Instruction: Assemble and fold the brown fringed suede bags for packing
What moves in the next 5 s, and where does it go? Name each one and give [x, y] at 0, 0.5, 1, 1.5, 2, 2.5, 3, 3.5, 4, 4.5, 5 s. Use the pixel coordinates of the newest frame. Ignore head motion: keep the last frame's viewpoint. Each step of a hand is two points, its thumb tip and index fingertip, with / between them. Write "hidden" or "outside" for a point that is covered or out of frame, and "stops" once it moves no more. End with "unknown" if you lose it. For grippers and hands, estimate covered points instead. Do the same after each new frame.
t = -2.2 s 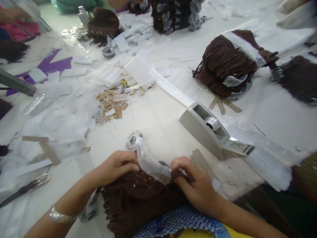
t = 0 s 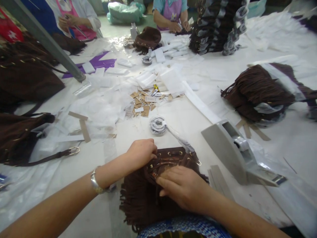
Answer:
brown fringed suede bag: [161, 188] [165, 186] [162, 183] [160, 186] [163, 188] [164, 187] [164, 186] [161, 185] [162, 185] [159, 194] [164, 207]
left hand: [156, 156]/[155, 156] [154, 157]/[155, 157] [139, 147]/[145, 148] [132, 165]/[137, 160] [133, 170]/[135, 165] [136, 166]/[138, 163] [129, 181]/[131, 181] [144, 179]/[144, 153] [145, 162]/[136, 155] [152, 194]/[149, 172] outside/[163, 225]
right hand: [163, 189]/[158, 183] [176, 147]/[173, 148] [164, 150]/[163, 150] [151, 173]/[145, 170] [151, 174]/[147, 173] [151, 152]/[150, 151] [151, 151]/[153, 151] [154, 159]/[157, 154] [165, 152]/[172, 150] [169, 181]/[166, 160] outside/[165, 225]

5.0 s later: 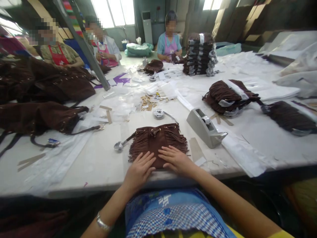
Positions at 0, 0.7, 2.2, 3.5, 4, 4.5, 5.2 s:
left hand: [153, 165]/[156, 156] [150, 135]/[148, 123] [153, 137]/[156, 135] [138, 155]/[146, 147] [146, 161]/[152, 146] [156, 154]/[159, 148] [155, 169]/[165, 160]
right hand: [163, 162]/[158, 155] [154, 135]/[153, 127] [167, 128]/[162, 126] [175, 149]/[168, 145] [179, 158]/[172, 147] [182, 152]/[174, 143] [186, 156]/[177, 156]

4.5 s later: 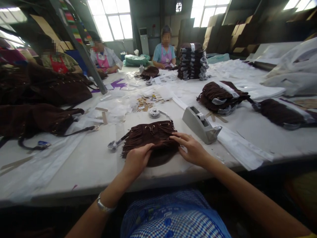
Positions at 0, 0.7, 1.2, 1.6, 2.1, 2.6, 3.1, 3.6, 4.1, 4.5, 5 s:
brown fringed suede bag: [151, 142] [151, 144] [151, 144] [151, 147] [151, 144] [151, 134] [151, 137] [150, 134] [152, 133] [154, 133] [154, 130]
coiled strap wrapped in white paper: [154, 112] [154, 112] [154, 112] [154, 112] [154, 112] [154, 112] [150, 115] [154, 124] hidden hidden hidden
left hand: [151, 150]/[155, 145] [151, 167]/[161, 157] [156, 162]/[157, 163] [153, 160]/[154, 146] [157, 169]/[160, 158] [144, 124]/[148, 122] [157, 129]/[158, 128] [154, 131]/[159, 130] [154, 126]/[155, 126] stops
right hand: [178, 147]/[169, 138] [182, 152]/[173, 152] [156, 156]/[151, 144] [170, 149]/[162, 141] [155, 143]/[147, 138] [156, 108]/[156, 107] [150, 113]/[154, 112] [152, 120]/[148, 120] [153, 122]/[156, 127] [147, 126]/[154, 131] [150, 117]/[157, 128]

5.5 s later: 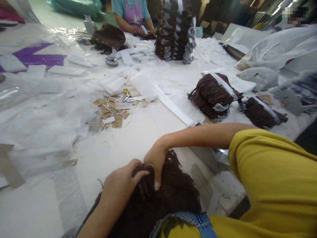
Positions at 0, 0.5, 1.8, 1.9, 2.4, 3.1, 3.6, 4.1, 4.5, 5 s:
brown fringed suede bag: [149, 197] [152, 224] outside outside outside outside [161, 225] [159, 206] outside outside
small white wrapping sheet: hidden hidden hidden hidden hidden hidden hidden [176, 90] [190, 209] [166, 207]
left hand: [144, 171]/[142, 167] [146, 197]/[142, 174] outside outside [158, 199]/[163, 197] [158, 205]/[158, 192] unknown
right hand: [157, 192]/[153, 185] [160, 203]/[151, 167] outside outside outside [148, 108]/[144, 108] [162, 96]/[163, 95] [181, 91]/[181, 90] [201, 202]/[187, 183] [163, 205]/[160, 197]

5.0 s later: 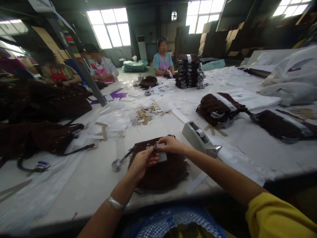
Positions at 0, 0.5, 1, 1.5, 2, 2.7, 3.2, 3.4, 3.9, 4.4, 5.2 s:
brown fringed suede bag: [158, 165] [154, 167] [153, 169] stops
small white wrapping sheet: [160, 153] [157, 157] [156, 160] [153, 164] [150, 165] [152, 161] [151, 161] [151, 163] [149, 166] stops
left hand: [154, 147]/[157, 151] [157, 155]/[159, 161] [151, 153]/[154, 156] [153, 158]/[153, 157] [149, 161]/[149, 161] [150, 164]/[151, 159] [150, 172]/[152, 162] [147, 168]/[146, 161] [153, 165]/[151, 162] stops
right hand: [159, 150]/[158, 148] [154, 150]/[157, 147] [154, 153]/[158, 149] [160, 154]/[159, 157] [152, 162]/[153, 161] [151, 160]/[157, 163] [152, 160]/[155, 162] [152, 160]/[153, 162] [160, 157]/[158, 158] [213, 138]/[211, 143] [219, 151]/[221, 153]

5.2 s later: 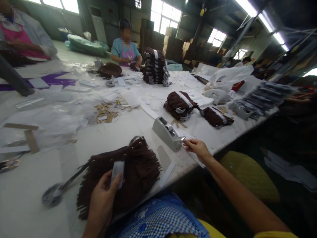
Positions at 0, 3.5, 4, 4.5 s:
right hand: [185, 141]/[186, 143] [188, 133]/[189, 135] [187, 142]/[187, 145] [186, 145]/[185, 147]

